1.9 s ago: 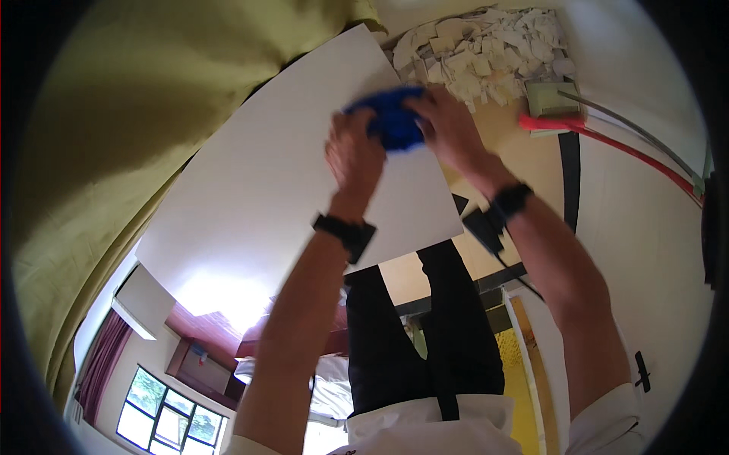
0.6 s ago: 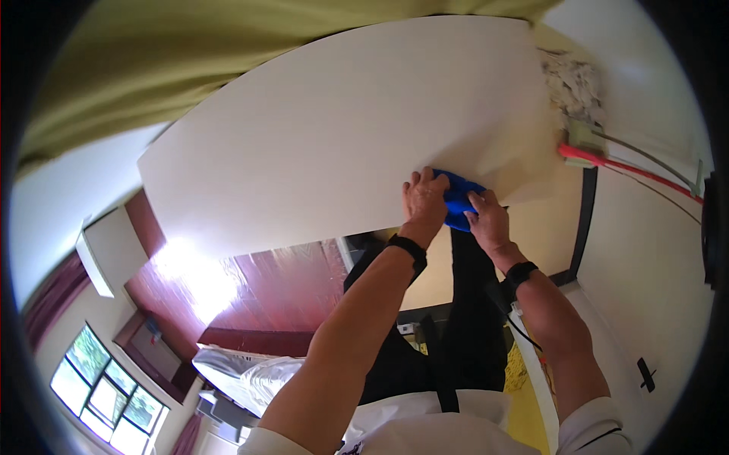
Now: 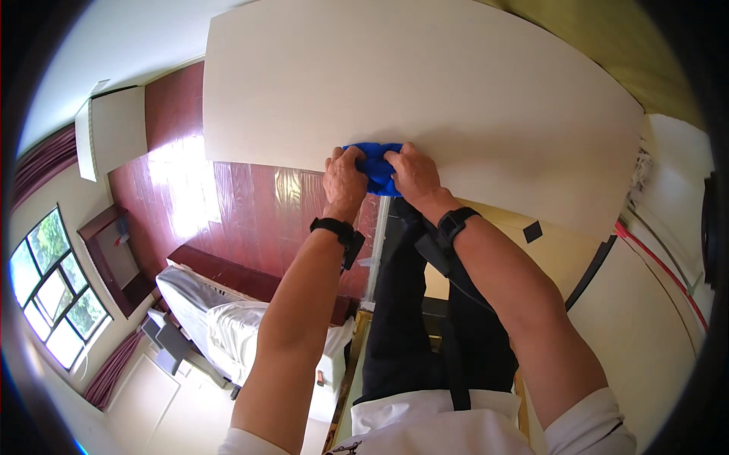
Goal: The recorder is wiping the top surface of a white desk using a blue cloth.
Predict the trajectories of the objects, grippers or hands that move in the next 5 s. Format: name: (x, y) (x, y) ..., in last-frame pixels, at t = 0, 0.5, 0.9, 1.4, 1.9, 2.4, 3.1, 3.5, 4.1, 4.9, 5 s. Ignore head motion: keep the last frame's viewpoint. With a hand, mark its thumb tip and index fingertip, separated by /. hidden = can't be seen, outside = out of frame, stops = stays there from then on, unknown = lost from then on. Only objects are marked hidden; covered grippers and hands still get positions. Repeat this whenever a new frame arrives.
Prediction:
blue cloth: (377, 168) (411, 177) (442, 62) (373, 41) (359, 56) (342, 52) (304, 17) (289, 19) (255, 44) (241, 37) (241, 58)
left hand: (356, 173)/(363, 156) (387, 174)/(396, 161) (417, 65)/(425, 49) (350, 38)/(360, 27) (338, 56)/(347, 42) (321, 49)/(331, 37) (282, 27)/(292, 12) (268, 27)/(280, 9) (239, 49)/(248, 31) (228, 51)/(235, 31) (226, 69)/(232, 47)
right hand: (398, 168)/(392, 160) (428, 186)/(424, 169) (464, 75)/(460, 57) (395, 50)/(390, 31) (384, 60)/(373, 43) (361, 57)/(355, 42) (322, 21)/(317, 16) (308, 23)/(301, 15) (271, 45)/(264, 32) (257, 42)/(250, 30) (255, 61)/(247, 50)

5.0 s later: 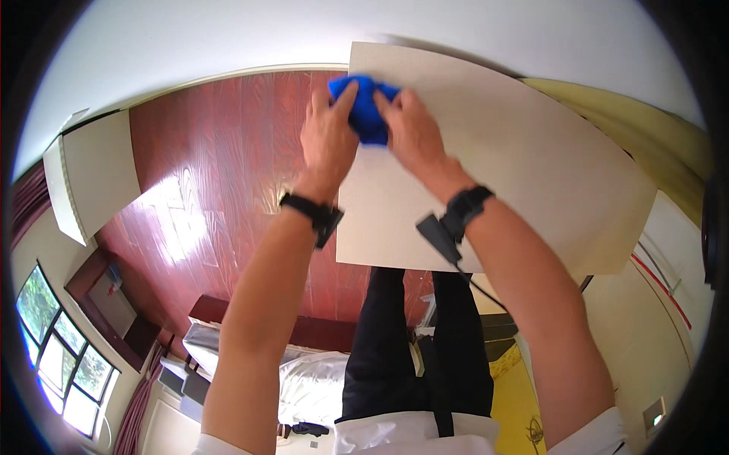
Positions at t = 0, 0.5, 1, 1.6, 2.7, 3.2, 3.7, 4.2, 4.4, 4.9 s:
blue cloth: (366, 108) (368, 149) (387, 163) (450, 127) (544, 140) (550, 165) (513, 174) (487, 183) (480, 171) (459, 154)
left hand: (337, 119)/(350, 87) (343, 156)/(358, 125) (362, 169)/(378, 138) (424, 135)/(443, 105) (529, 152)/(543, 126) (533, 168)/(552, 148) (495, 179)/(514, 154) (466, 189)/(488, 161) (454, 171)/(477, 146) (431, 161)/(450, 134)
right hand: (390, 120)/(374, 97) (395, 154)/(377, 131) (416, 166)/(399, 146) (473, 135)/(461, 115) (553, 158)/(550, 135) (555, 181)/(556, 159) (526, 188)/(524, 165) (504, 192)/(498, 171) (501, 179)/(495, 157) (481, 165)/(472, 142)

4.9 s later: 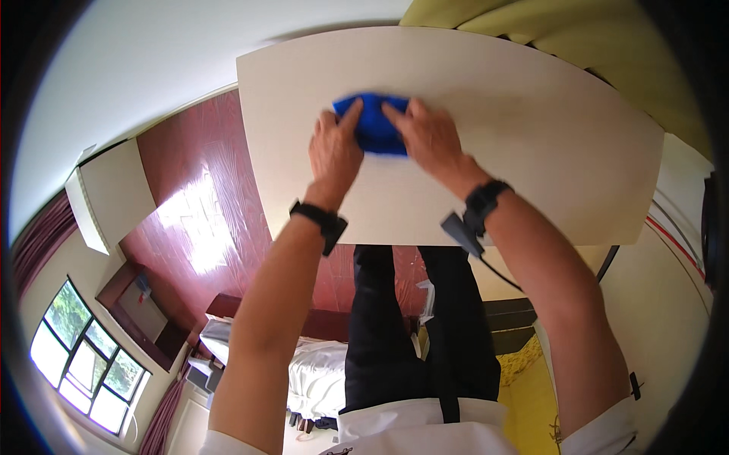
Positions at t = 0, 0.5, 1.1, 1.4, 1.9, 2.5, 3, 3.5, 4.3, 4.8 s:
blue cloth: (375, 122) (349, 116) (316, 147) (281, 107) (277, 141) (300, 205) (318, 199) (357, 206) (429, 165) (480, 177)
left hand: (346, 135)/(359, 105) (324, 132)/(333, 99) (294, 157)/(303, 126) (261, 124)/(264, 92) (261, 159)/(260, 132) (285, 217)/(286, 189) (303, 210)/(308, 182) (338, 218)/(348, 187) (408, 179)/(422, 146) (457, 190)/(474, 159)
right hand: (405, 128)/(388, 107) (379, 115)/(360, 101) (344, 152)/(321, 134) (307, 108)/(289, 90) (297, 139)/(277, 125) (325, 208)/(304, 194) (343, 203)/(325, 188) (384, 210)/(363, 192) (452, 171)/(438, 148) (500, 187)/(489, 162)

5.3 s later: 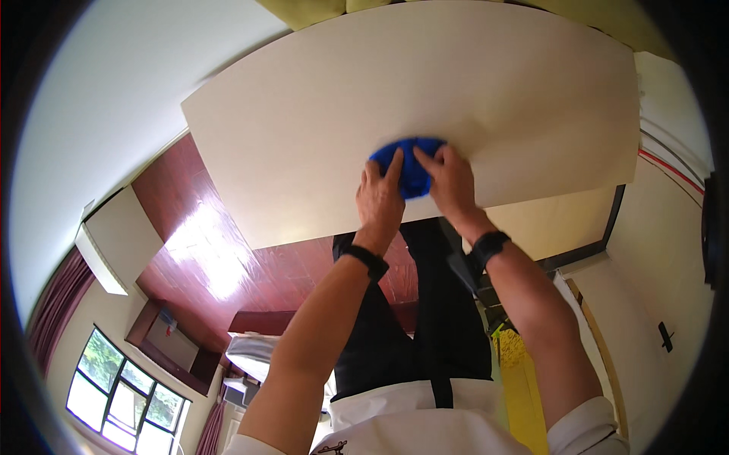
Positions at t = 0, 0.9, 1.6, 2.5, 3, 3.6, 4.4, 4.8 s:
blue cloth: (410, 166) (338, 168) (317, 219) (281, 230) (286, 240) (309, 223) (371, 217) (401, 174)
left hand: (389, 183)/(399, 151) (322, 184)/(326, 154) (302, 235)/(307, 207) (270, 241)/(268, 218) (274, 249)/(272, 226) (295, 232)/(294, 208) (352, 221)/(359, 194) (380, 190)/(389, 163)
right hand: (435, 170)/(416, 150) (365, 170)/(343, 153) (342, 217)/(320, 206) (301, 227)/(281, 219) (305, 235)/(285, 228) (332, 218)/(310, 209) (395, 211)/(374, 198) (428, 182)/(411, 163)

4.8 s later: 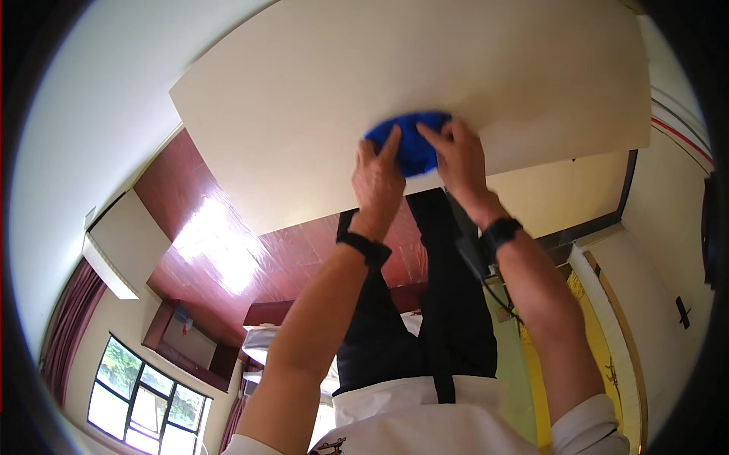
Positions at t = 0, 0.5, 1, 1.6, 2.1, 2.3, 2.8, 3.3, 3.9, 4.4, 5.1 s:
blue cloth: (410, 142) (472, 124) (475, 131) (512, 135) (311, 190) (266, 209) (271, 198) (431, 103) (490, 101) (291, 134) (240, 152)
left hand: (389, 161)/(396, 131) (450, 136)/(466, 110) (456, 135)/(475, 114) (498, 143)/(508, 129) (305, 193)/(311, 180) (262, 213)/(264, 201) (265, 201)/(269, 186) (423, 99)/(443, 89) (478, 101)/(493, 92) (282, 140)/(288, 125) (238, 154)/(238, 138)
right hand: (440, 149)/(419, 129) (492, 145)/(485, 115) (475, 157)/(492, 118) (502, 154)/(517, 128) (315, 220)/(319, 184) (278, 234)/(273, 202) (287, 218)/(279, 194) (428, 131)/(444, 105) (474, 120)/(493, 104) (298, 161)/(295, 138) (254, 171)/(250, 153)

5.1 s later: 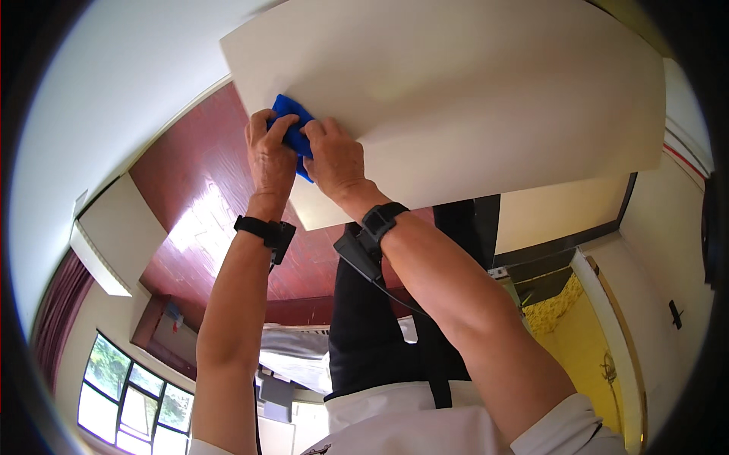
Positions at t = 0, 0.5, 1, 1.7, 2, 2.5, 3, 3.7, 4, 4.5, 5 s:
blue cloth: (294, 133) (490, 66) (557, 85) (268, 75) (239, 86) (326, 17) (542, 4) outside outside (253, 37) (274, 131)
left hand: (289, 135)/(295, 116) (481, 60)/(499, 54) (544, 91)/(559, 80) (268, 87)/(273, 60) (239, 107)/(232, 83) (332, 35)/(328, 9) (551, 29)/(553, 7) (475, 23)/(482, 5) (346, 19)/outside (270, 62)/(259, 33) (290, 157)/(276, 127)
right hand: (308, 157)/(308, 134) (478, 87)/(498, 70) (539, 95)/(553, 92) (285, 96)/(286, 75) (255, 102)/(256, 86) (347, 40)/(350, 31) (541, 27)/(548, 17) (463, 22)/(468, 6) (344, 20)/(348, 1) (277, 58)/(272, 42) (299, 145)/(284, 129)

